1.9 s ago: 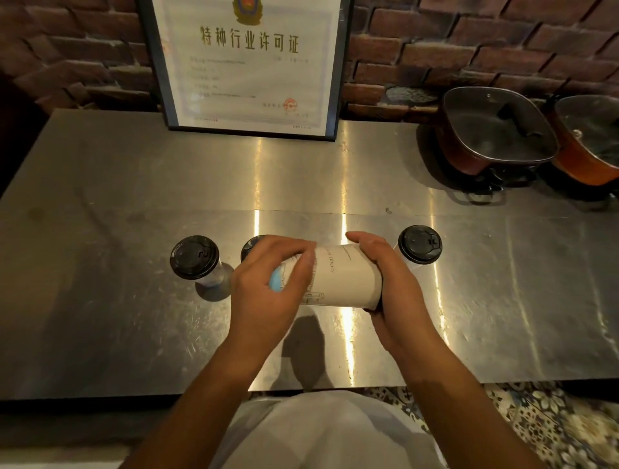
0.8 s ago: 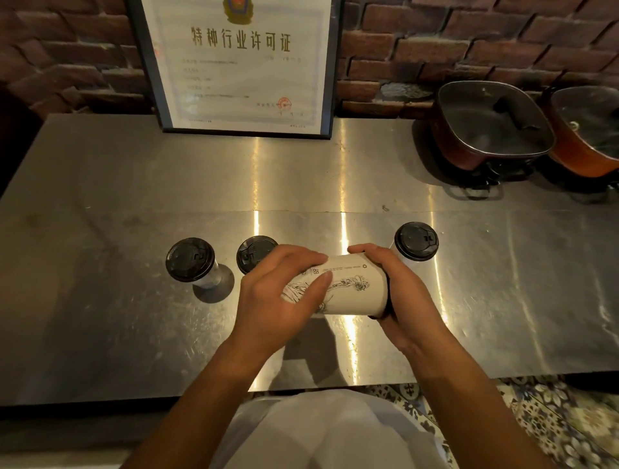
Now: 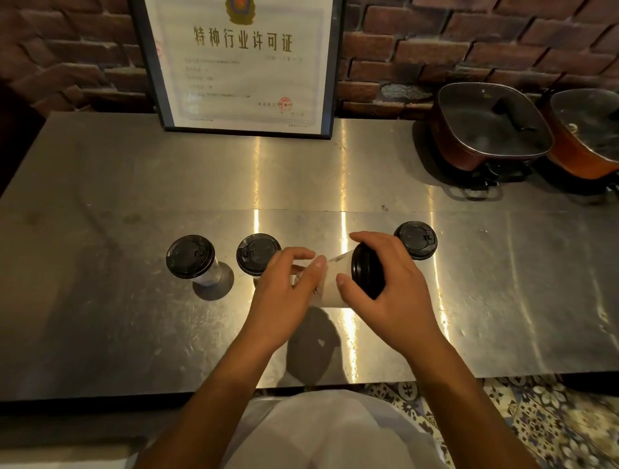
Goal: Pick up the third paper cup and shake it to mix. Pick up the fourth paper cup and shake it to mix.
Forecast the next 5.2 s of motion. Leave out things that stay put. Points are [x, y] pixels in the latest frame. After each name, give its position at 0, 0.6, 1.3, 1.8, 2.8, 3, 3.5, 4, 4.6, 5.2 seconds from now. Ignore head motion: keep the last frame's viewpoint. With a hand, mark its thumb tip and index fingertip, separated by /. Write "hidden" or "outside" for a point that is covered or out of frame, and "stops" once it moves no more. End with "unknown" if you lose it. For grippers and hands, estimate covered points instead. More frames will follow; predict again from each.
white paper cup with black lid: [339, 278] [335, 283] [340, 273] [329, 265] [317, 257] stops
white paper cup with black lid: [415, 242] [415, 242] [415, 242] [415, 242] [415, 242] [415, 242] [415, 242] [415, 242] [417, 248] [400, 300]
left hand: [319, 256]/[318, 253] [325, 272]/[333, 263] [326, 268]/[321, 235] [321, 261]/[317, 236] [319, 267]/[290, 239] [312, 268]/[298, 243] [338, 256]/[337, 232] [407, 234]/[401, 211] [405, 246]/[408, 225] [385, 293]/[388, 274]
right hand: [343, 276]/[356, 233] [310, 312]/[334, 236] [351, 262]/[355, 241] [341, 257]/[341, 238] [337, 245]/[351, 228] [354, 246]/[360, 228] [413, 262]/[410, 242] [445, 236]/[451, 209] [426, 243]/[417, 223] [410, 290]/[400, 276]

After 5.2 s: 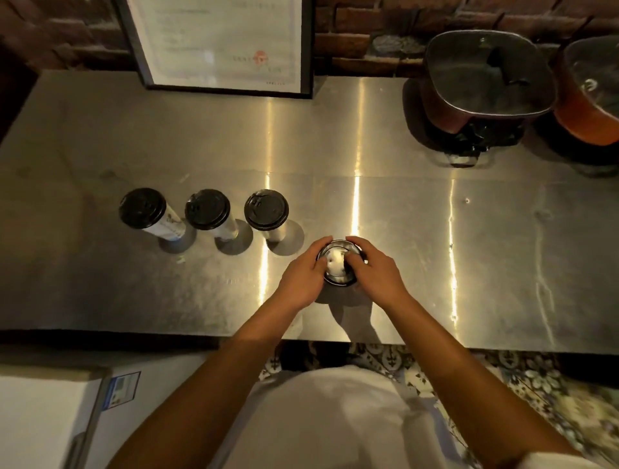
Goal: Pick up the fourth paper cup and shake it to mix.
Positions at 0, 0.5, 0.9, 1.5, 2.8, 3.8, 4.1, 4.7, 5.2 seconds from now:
white paper cup with black lid: [339, 262] [333, 268] [335, 267] [333, 267] [373, 234] [371, 227] [359, 234] stops
left hand: [323, 254]/[331, 236] [323, 253]/[328, 247] [323, 253]/[328, 247] [322, 254]/[326, 247] [370, 214]/[363, 196] [363, 216]/[351, 179] [317, 197]/[326, 196] [348, 217]/[338, 198] [328, 208]/[324, 205]
right hand: [351, 253]/[347, 239] [338, 231]/[338, 250] [339, 234]/[341, 252] [337, 234]/[338, 250] [404, 202]/[378, 213] [400, 199]/[379, 212] [400, 226]/[386, 199] [390, 209]/[368, 224] [395, 217]/[381, 203]

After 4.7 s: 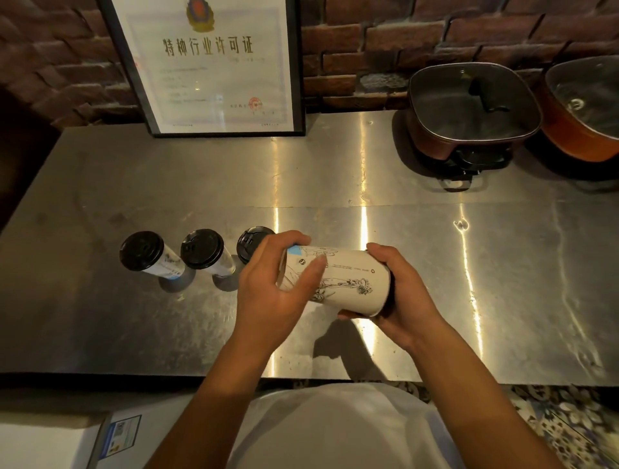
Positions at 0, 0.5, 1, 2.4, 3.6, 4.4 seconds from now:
white paper cup with black lid: [337, 278] [335, 274] [326, 277] [331, 268] [332, 276] [342, 261]
left hand: [319, 257]/[310, 239] [304, 247]/[303, 243] [294, 245]/[297, 245] [301, 239]/[304, 238] [345, 260]/[333, 251] [321, 243]/[316, 217]
right hand: [367, 244]/[347, 260] [368, 253]/[358, 238] [350, 267]/[349, 238] [367, 235]/[351, 238] [308, 294]/[329, 222] [358, 249]/[351, 236]

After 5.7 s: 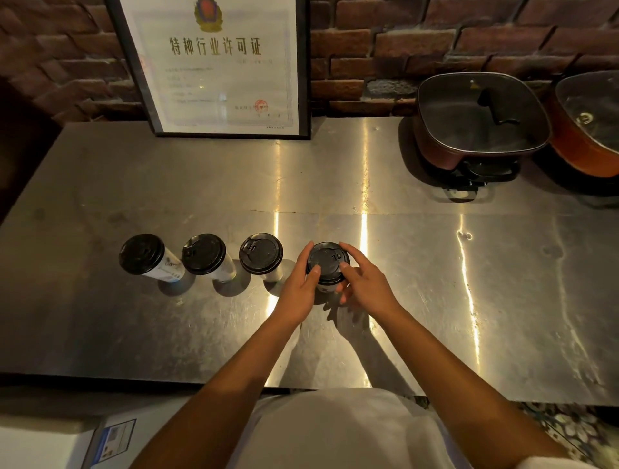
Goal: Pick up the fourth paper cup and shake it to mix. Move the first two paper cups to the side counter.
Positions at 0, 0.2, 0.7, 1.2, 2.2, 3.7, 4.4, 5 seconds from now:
white paper cup with black lid: [264, 258] [264, 258] [264, 258] [264, 258] [266, 258] outside outside hidden
white paper cup with black lid: [328, 267] [328, 267] [326, 268] [326, 269] [319, 265] [125, 448] outside outside
left hand: [318, 265]/[311, 243] [318, 265]/[310, 243] [318, 267]/[306, 249] [287, 291]/[283, 271] [285, 266]/[284, 241] outside outside unknown
right hand: [342, 263]/[340, 244] [342, 265]/[340, 244] [342, 265]/[341, 245] [362, 254]/[368, 233] [303, 280]/[313, 242] outside/[99, 408] outside unknown

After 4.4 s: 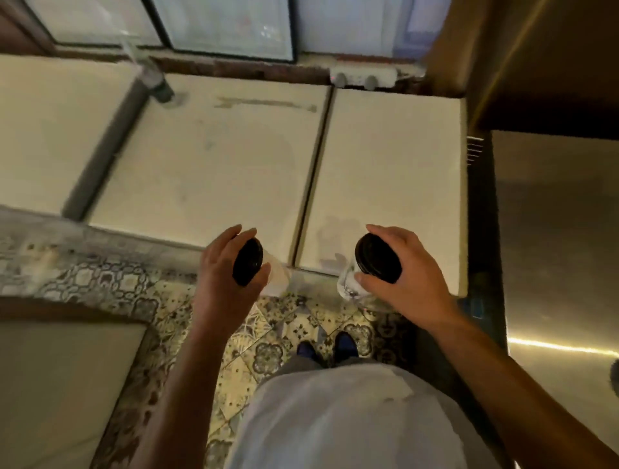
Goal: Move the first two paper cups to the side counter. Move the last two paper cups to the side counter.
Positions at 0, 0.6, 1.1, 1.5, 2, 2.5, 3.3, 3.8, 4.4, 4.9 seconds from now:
white paper cup with black lid: [259, 269] [66, 392] outside outside outside outside outside outside hidden hidden
white paper cup with black lid: [368, 267] [151, 317] outside outside outside outside outside outside hidden hidden
left hand: [267, 269]/[252, 231] [72, 383]/[23, 369] outside outside outside outside outside outside outside [93, 271]/[110, 231]
right hand: [358, 273]/[370, 224] [118, 349]/[106, 292] outside outside outside outside outside outside outside [135, 303]/[161, 274]

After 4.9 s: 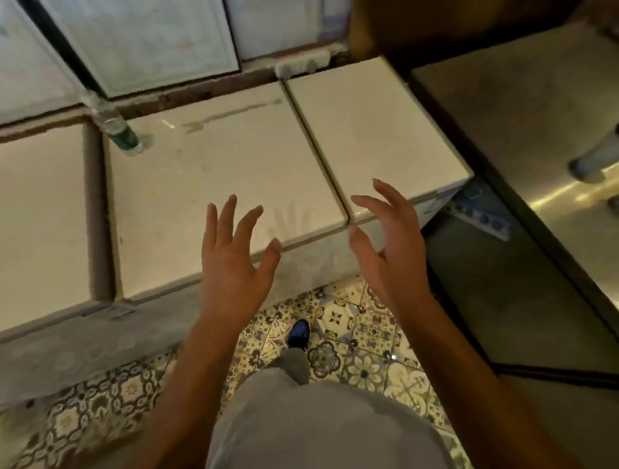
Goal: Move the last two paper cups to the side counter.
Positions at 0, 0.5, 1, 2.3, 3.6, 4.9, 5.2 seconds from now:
white paper cup with black lid: [598, 158] [598, 158] [598, 158] [610, 166] [560, 164] [175, 397] outside
white paper cup with black lid: hidden outside outside outside outside [240, 338] [74, 387]
left hand: [276, 242]/[259, 210] [422, 156]/[423, 132] [588, 168]/[586, 146] outside outside/[612, 125] [189, 400]/[123, 406] outside
right hand: [350, 228]/[353, 199] [503, 196]/[519, 177] outside outside outside [232, 335]/[207, 305] [62, 391]/[15, 368]

